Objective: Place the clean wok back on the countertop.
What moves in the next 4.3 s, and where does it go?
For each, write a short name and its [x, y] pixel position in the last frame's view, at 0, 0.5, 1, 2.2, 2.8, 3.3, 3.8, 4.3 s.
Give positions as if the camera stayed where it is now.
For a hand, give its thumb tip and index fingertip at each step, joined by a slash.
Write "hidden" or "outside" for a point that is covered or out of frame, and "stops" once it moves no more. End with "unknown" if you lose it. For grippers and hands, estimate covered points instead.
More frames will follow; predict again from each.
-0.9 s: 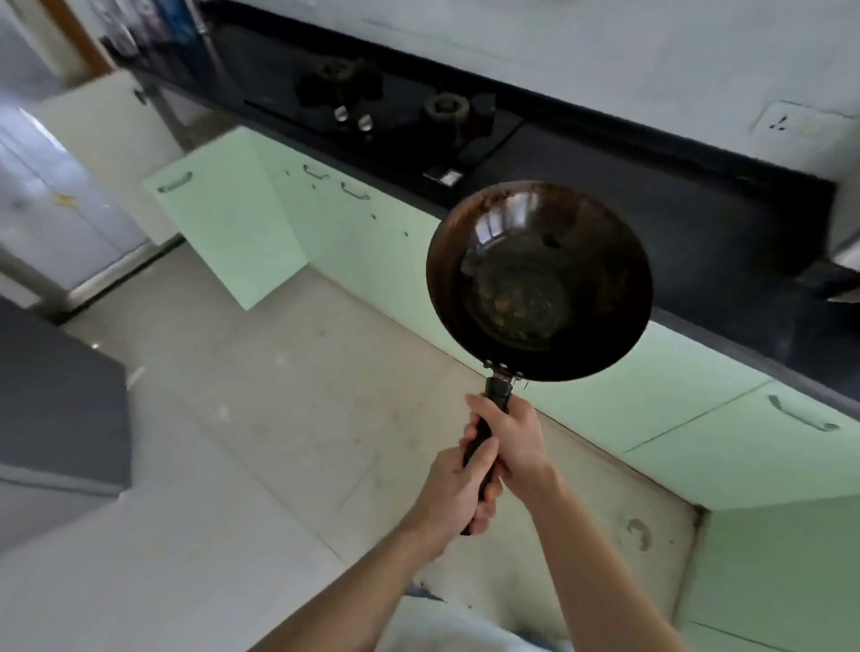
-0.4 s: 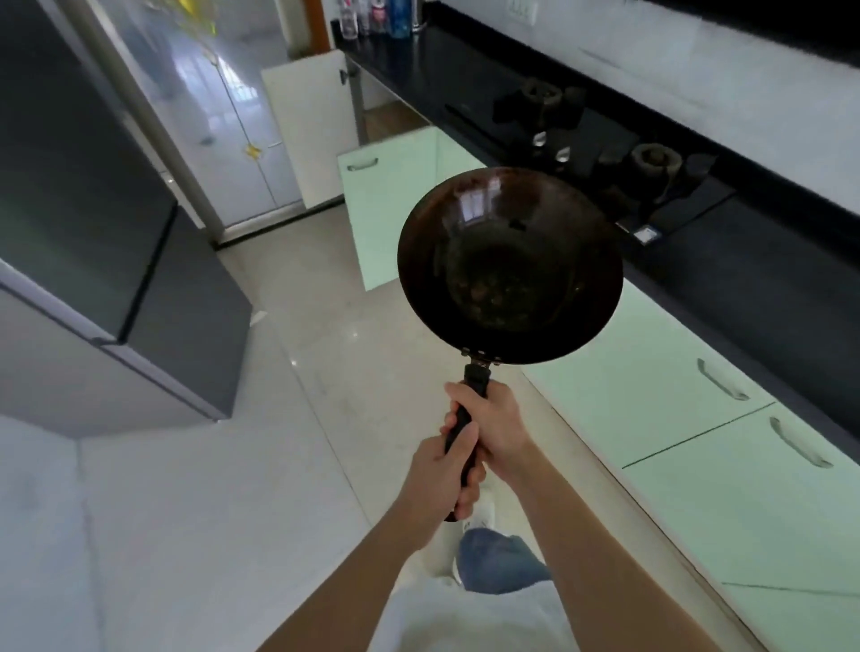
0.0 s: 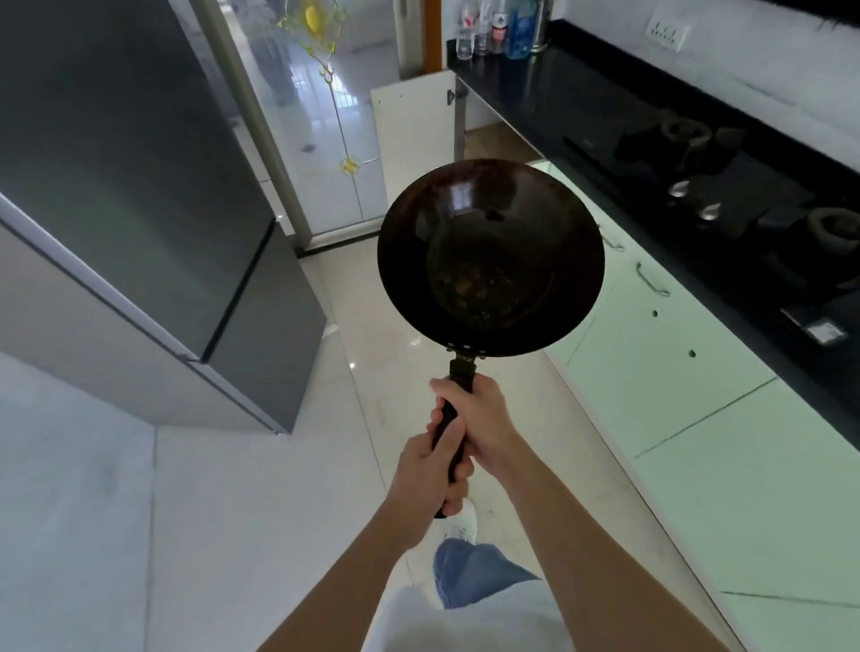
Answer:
dark wok with black handle: [489, 261] [389, 160] [342, 101] [431, 20] [519, 27] [552, 33] [570, 33] [569, 36]
left hand: [462, 421]/[469, 454] [385, 279]/[393, 302] [334, 187]/[340, 206] [396, 67]/[393, 76] [462, 65]/[449, 71] [487, 55]/[478, 64] [509, 57]/[498, 60] [511, 58]/[499, 61]
right hand: [431, 393]/[439, 407] [361, 269]/[366, 278] [321, 184]/[324, 188] [392, 72]/[393, 74] [466, 59]/[464, 72] [496, 58]/[493, 70] [516, 63]/[515, 67] [516, 66]/[515, 69]

